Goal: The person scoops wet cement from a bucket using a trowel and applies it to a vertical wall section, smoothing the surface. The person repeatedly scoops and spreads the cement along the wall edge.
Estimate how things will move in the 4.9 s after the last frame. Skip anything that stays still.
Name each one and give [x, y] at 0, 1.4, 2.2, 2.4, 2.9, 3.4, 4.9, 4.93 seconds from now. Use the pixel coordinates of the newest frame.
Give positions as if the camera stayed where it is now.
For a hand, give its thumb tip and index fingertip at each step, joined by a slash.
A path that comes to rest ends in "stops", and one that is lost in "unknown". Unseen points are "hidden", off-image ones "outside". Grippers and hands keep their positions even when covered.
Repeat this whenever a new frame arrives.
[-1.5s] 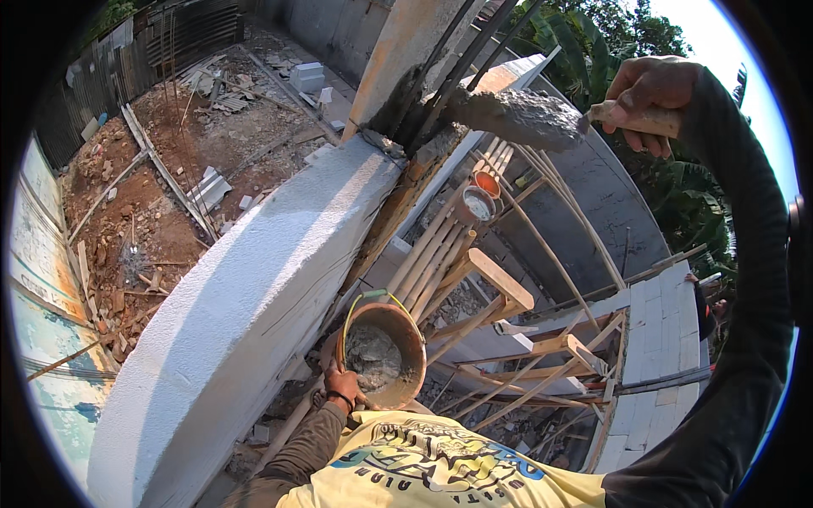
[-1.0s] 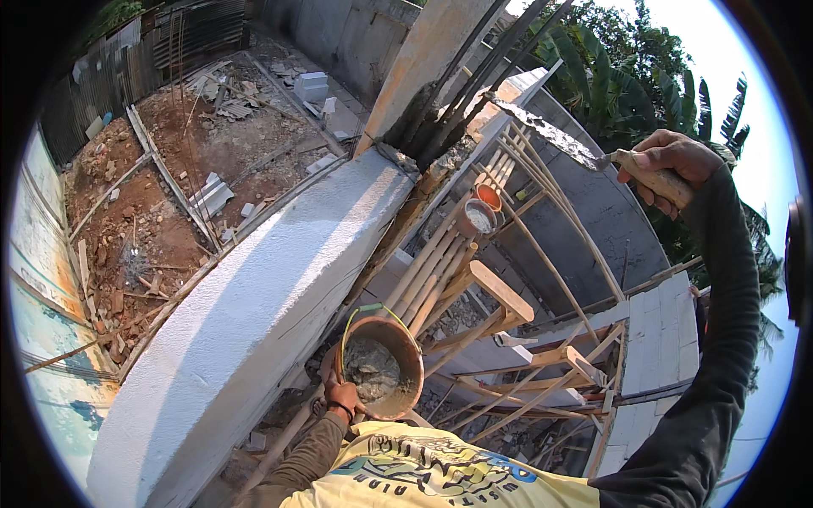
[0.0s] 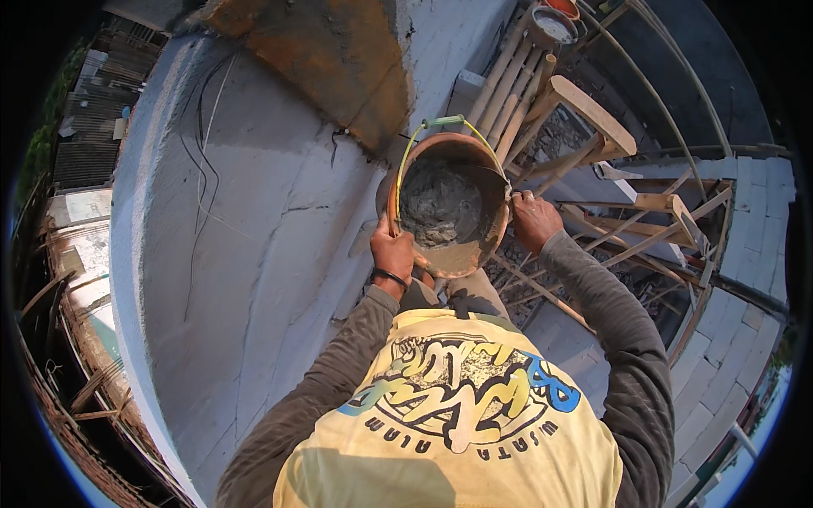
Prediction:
steel trowel with wooden handle: [498, 193] [589, 160] hidden outside [460, 188] [488, 206] [662, 111] [679, 76]
left hand: [408, 234]/[393, 206] [407, 232]/[397, 209] [410, 246]/[404, 226] [404, 240]/[391, 214] [403, 232]/[400, 209] [415, 226]/[401, 189] [409, 236]/[406, 220] [407, 238]/[404, 221]
right hand: [521, 219]/[522, 207] [689, 242]/[671, 224] unknown

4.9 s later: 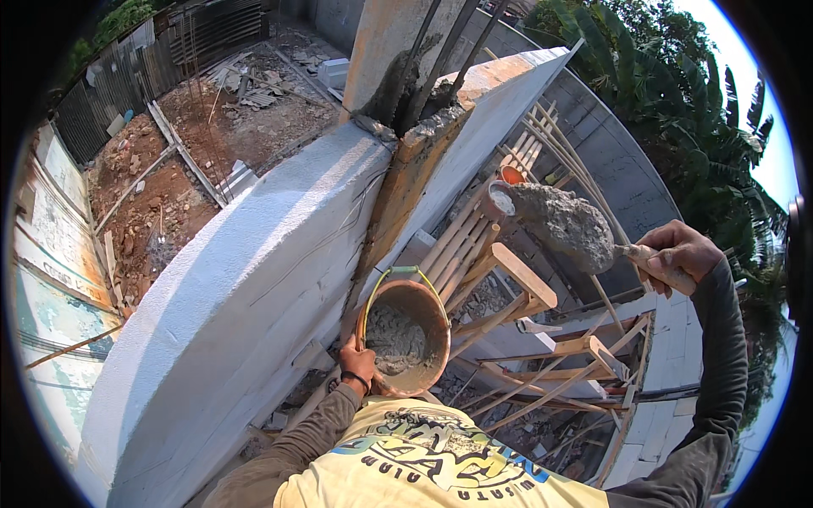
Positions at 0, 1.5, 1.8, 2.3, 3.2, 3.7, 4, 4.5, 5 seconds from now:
steel trowel with wooden handle: [574, 229] [397, 342] [425, 338] [409, 370] [487, 321] [530, 77] [533, 60] [466, 294] [428, 324]
cement bucket with yellow-green handle: [401, 337] [423, 320] [440, 310] [441, 301] [403, 324] [375, 343] [366, 341] [400, 322] [437, 296]
left hand: [368, 350]/[366, 337] [362, 352]/[358, 331] [375, 344]/[370, 318] [380, 347]/[373, 318] [367, 340]/[359, 320] [363, 356]/[352, 338] [357, 358]/[351, 344] [359, 350]/[355, 333] [393, 326]/[388, 311]
right hand: [655, 262]/[635, 257] [426, 365]/[424, 353] [443, 348]/[439, 344] [425, 379]/[419, 371] [536, 352]/[528, 343] [600, 35]/[613, 55] [606, 22]/[622, 47] [500, 344]/[502, 332] [421, 353]/[431, 349]

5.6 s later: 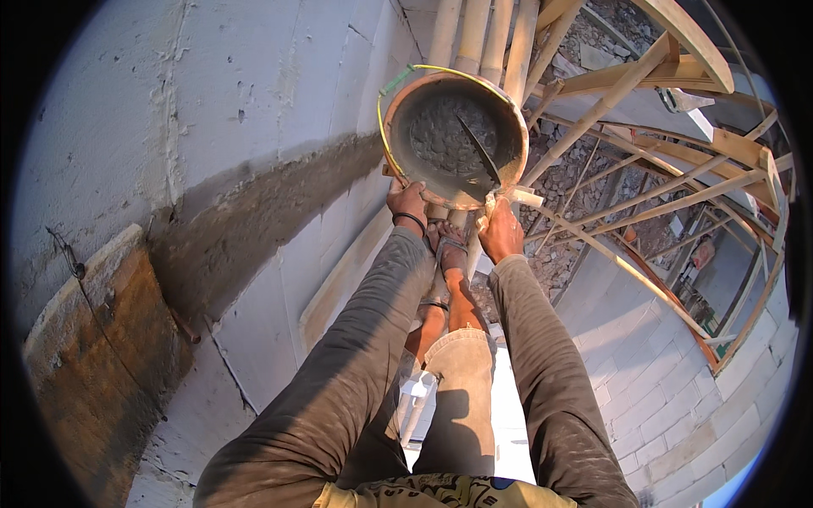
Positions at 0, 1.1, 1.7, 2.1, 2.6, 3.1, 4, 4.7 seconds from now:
steel trowel with wooden handle: [483, 155] [505, 192] hidden hidden hidden hidden hidden hidden
cement bucket with yellow-green handle: [453, 137] [458, 170] stops
left hand: [422, 182]/[411, 168] [359, 378]/[347, 362] unknown
right hand: [485, 220]/[497, 208] [454, 357]/[465, 319] unknown

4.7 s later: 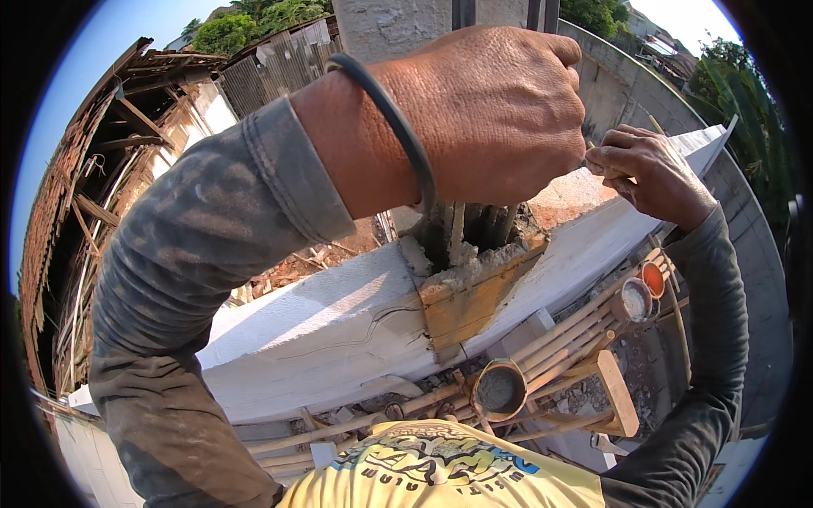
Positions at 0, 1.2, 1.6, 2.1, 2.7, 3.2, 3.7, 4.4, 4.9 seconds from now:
steel trowel with wooden handle: [592, 160] [619, 264] [606, 233] [562, 239] [568, 256] [557, 377] [481, 358] [507, 354] [564, 384]
left hand: [549, 181]/[556, 201] [572, 104]/[585, 85] [549, 35]/[546, 21] [574, 16]/[576, 10] [524, 60]/[547, 48] [436, 133]/[478, 120] [399, 176]/[448, 164] [370, 193]/[431, 184] [187, 236]/[213, 201]
right hand: [612, 179]/[599, 155] [640, 325]/[646, 298] [601, 288]/[583, 286] [552, 264]/[541, 277] [559, 264]/[545, 265] [517, 366]/[514, 365] [440, 350]/[438, 347] [450, 346]/[450, 344] [526, 397]/[528, 396]

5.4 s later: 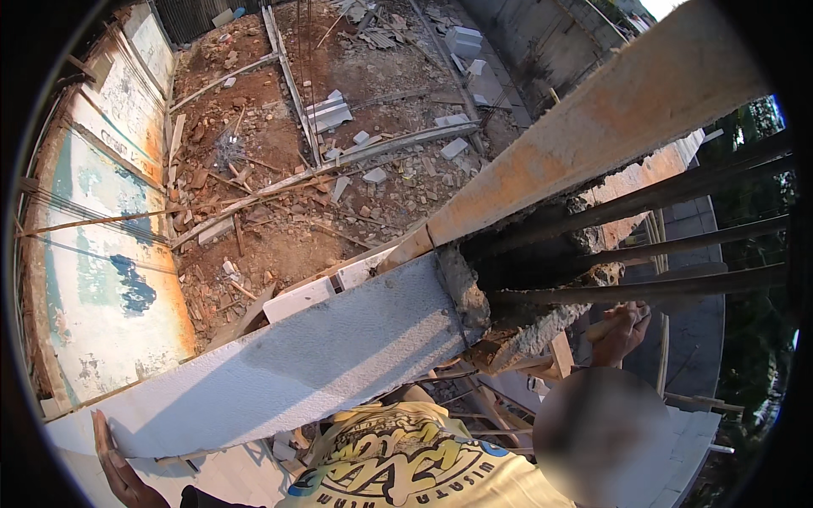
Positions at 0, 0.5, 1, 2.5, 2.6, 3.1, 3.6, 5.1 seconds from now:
steel trowel with wooden handle: [594, 330] [472, 114] [442, 179] [652, 303] [655, 271] [698, 255] [635, 343] [431, 340]
left hand: [109, 447]/[98, 417] [124, 407]/[115, 374] [118, 411]/[113, 379] [144, 444]/[128, 405] [159, 420]/[133, 380] [178, 427]/[143, 388] [162, 436]/[139, 405] [300, 423]/[291, 397]
right hand: [625, 299]/[623, 299] [544, 114]/[543, 97] [504, 154]/[495, 147] [628, 364]/[633, 359] [662, 348]/[668, 338] [708, 349]/[713, 338] [608, 407]/[613, 408] [430, 351]/[433, 352]

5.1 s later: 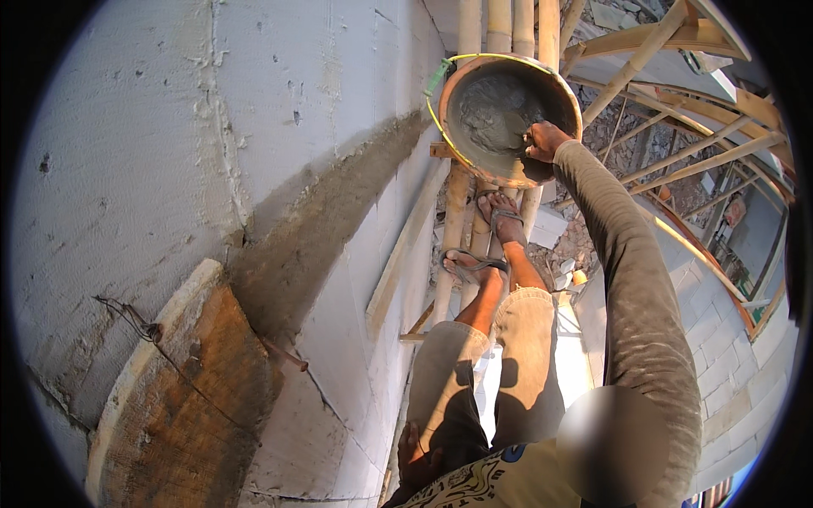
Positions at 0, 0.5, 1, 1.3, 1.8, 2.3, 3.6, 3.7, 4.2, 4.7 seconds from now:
steel trowel with wooden handle: [513, 130] [511, 138] [696, 299] hidden hidden hidden [524, 133] [553, 132] [602, 298] [567, 395]
cement bucket with yellow-green handle: [508, 121] [508, 121] [508, 121] [508, 121] [508, 121] [508, 121] [518, 139] [519, 165] [512, 404] outside
left hand: [439, 446]/[410, 424] [441, 440]/[412, 417] [430, 420]/[413, 396] [407, 381]/[401, 363] [479, 334]/[478, 323] [436, 371]/[436, 364] [482, 181]/[475, 173] [478, 202]/[468, 182] [431, 397]/[396, 342] outside/[330, 491]
right hand: [530, 148]/[534, 142] [553, 167]/[550, 161] [705, 388]/[713, 368] unknown

